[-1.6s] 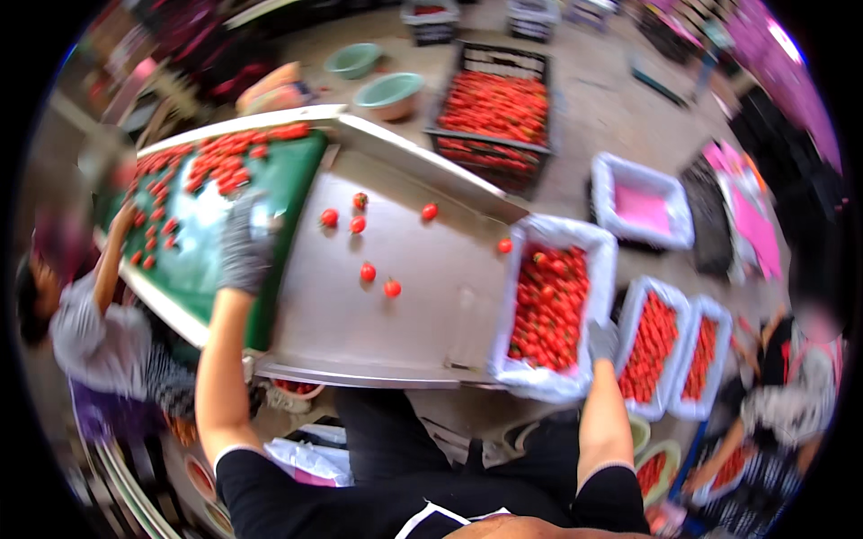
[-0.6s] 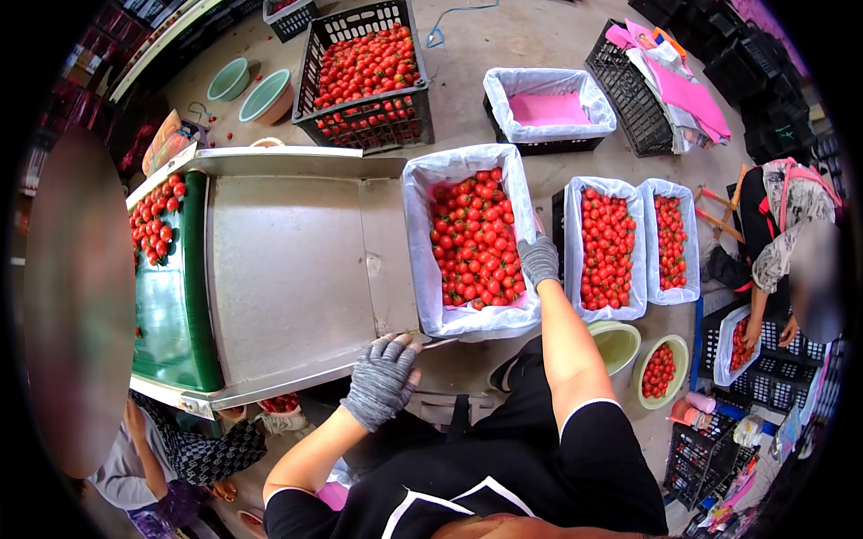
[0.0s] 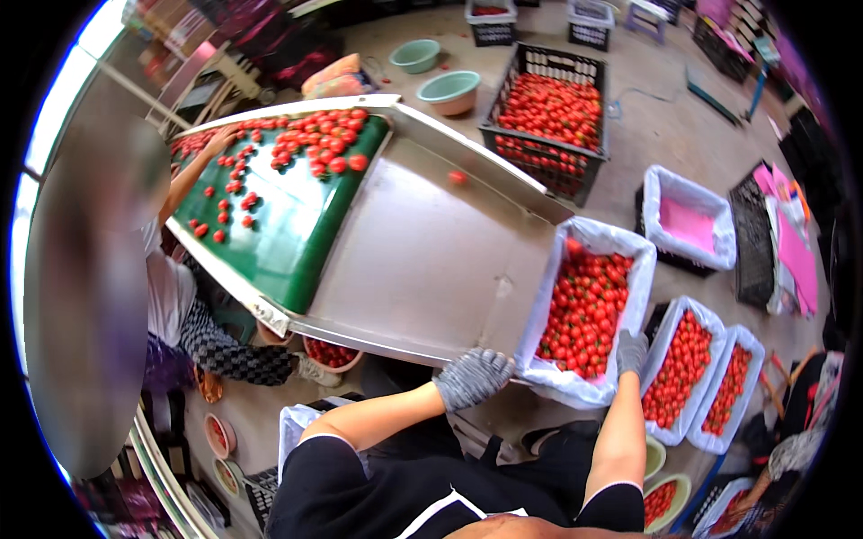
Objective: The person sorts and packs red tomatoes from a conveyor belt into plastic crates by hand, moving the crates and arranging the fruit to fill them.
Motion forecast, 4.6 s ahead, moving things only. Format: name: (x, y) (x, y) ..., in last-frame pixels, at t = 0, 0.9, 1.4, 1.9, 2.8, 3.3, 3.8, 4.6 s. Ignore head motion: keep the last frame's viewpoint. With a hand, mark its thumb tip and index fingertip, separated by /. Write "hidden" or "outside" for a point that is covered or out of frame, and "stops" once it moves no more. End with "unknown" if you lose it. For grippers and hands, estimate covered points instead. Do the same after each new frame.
left hand: (501, 379)/(503, 362) (503, 381)/(512, 364) (467, 261)/(470, 229) (338, 138)/(317, 131) (280, 253)/(274, 235) (237, 234)/(226, 233) (309, 159)/(305, 150) (332, 122)/(323, 122)

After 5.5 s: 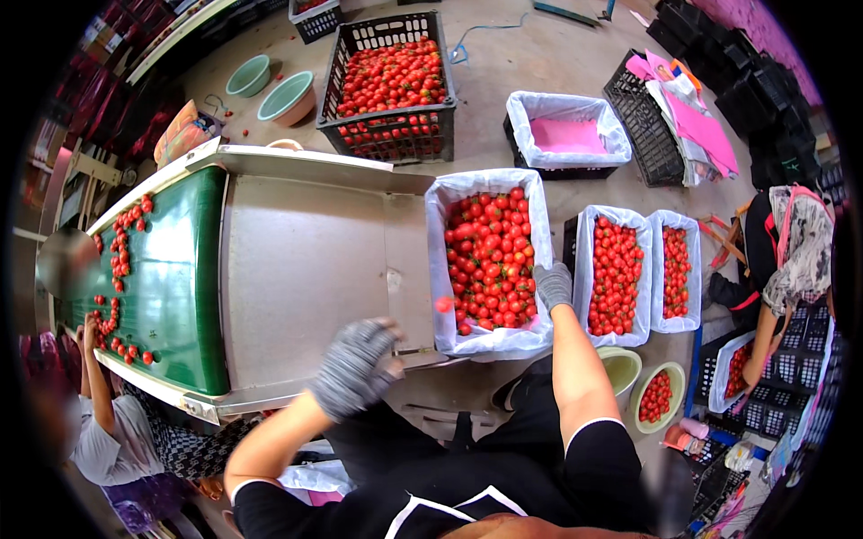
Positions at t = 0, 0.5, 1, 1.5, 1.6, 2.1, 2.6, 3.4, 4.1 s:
left hand: (396, 364)/(400, 335) (466, 380)/(464, 359) (519, 289)/(515, 280) (516, 266)/(516, 258) (514, 265)/(515, 257) (476, 148)/(450, 128) (504, 272)/(508, 258) (506, 279)/(512, 261) (480, 262)/(478, 252)

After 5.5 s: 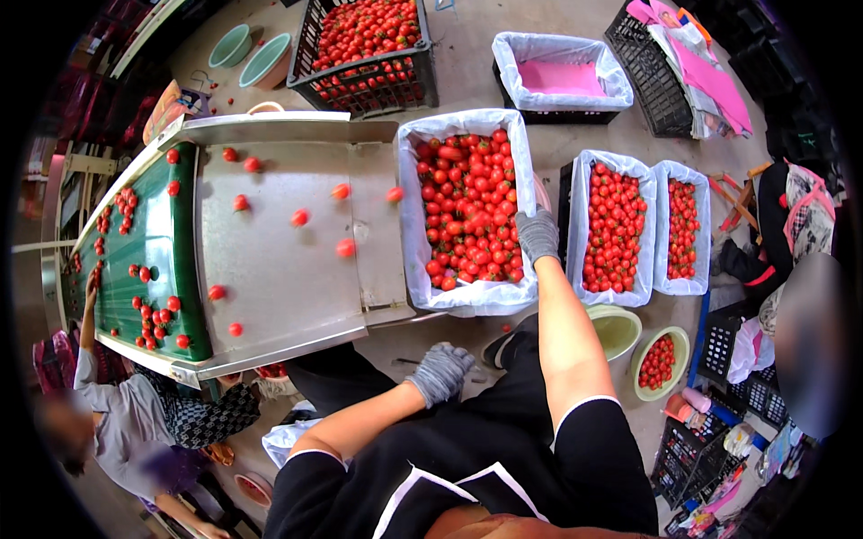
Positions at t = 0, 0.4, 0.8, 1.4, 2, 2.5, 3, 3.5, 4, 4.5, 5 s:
white-lined crate of tomatoes: (469, 212) (469, 213) (473, 209) (467, 211) (472, 214) (472, 213) (472, 208) (480, 206) (484, 201) (491, 201) (499, 203)
left hand: (466, 373)/(468, 361) (447, 367)/(448, 357) (455, 340)/(449, 329) (501, 344)/(497, 337) (511, 337)/(508, 331) (523, 357)/(524, 347) (487, 327)/(492, 295) (369, 325)/(365, 303) (231, 325)/(214, 307) (157, 307)/(153, 308) (144, 240)/(137, 241)
right hand: (524, 212)/(535, 210) (523, 211)/(536, 209) (526, 209)/(539, 206) (523, 216)/(536, 214) (527, 220)/(539, 215) (526, 219)/(542, 214) (527, 212)/(536, 210) (532, 201)/(543, 198) (534, 201)/(547, 200) (539, 202)/(558, 195) (545, 207)/(566, 203)

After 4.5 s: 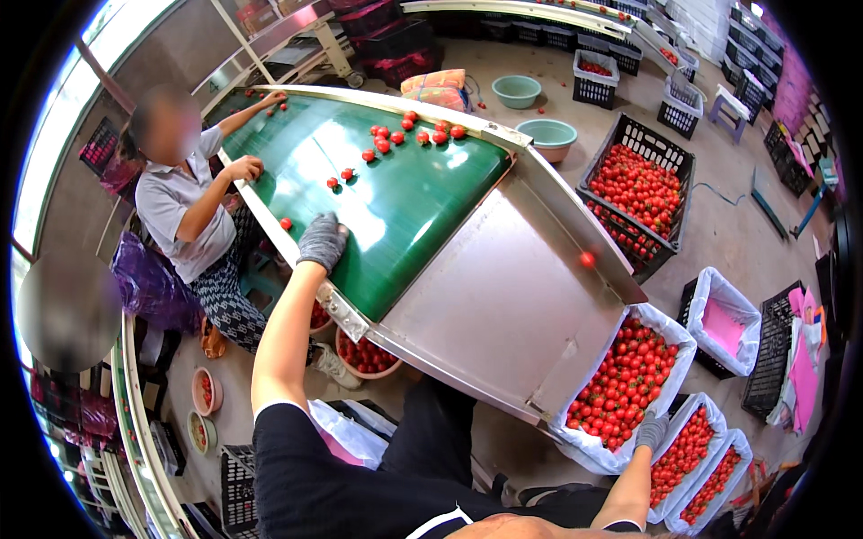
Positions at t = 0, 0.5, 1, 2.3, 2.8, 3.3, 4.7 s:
hinged metal chute flap: (577, 357) (577, 357) (577, 357) (577, 357) (551, 342) (562, 342) (572, 340)
left hand: (343, 223)/(334, 219) (382, 166)/(368, 157) (405, 128)/(399, 127) (556, 377)/(570, 368) (530, 459)/(543, 439) (558, 465)/(562, 450) (636, 401)/(642, 388)

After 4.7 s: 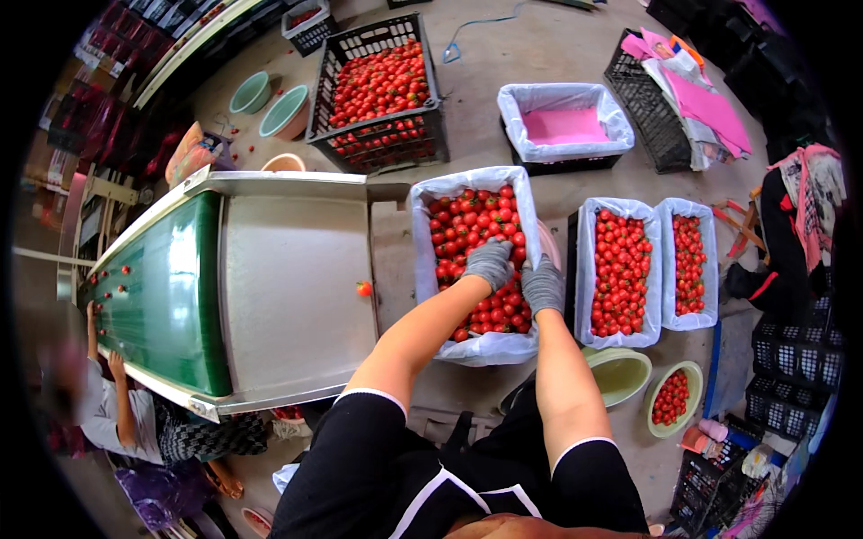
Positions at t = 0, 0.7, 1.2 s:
left hand: (511, 265)/(507, 249) (500, 250)/(488, 243) (335, 278)/(336, 256)

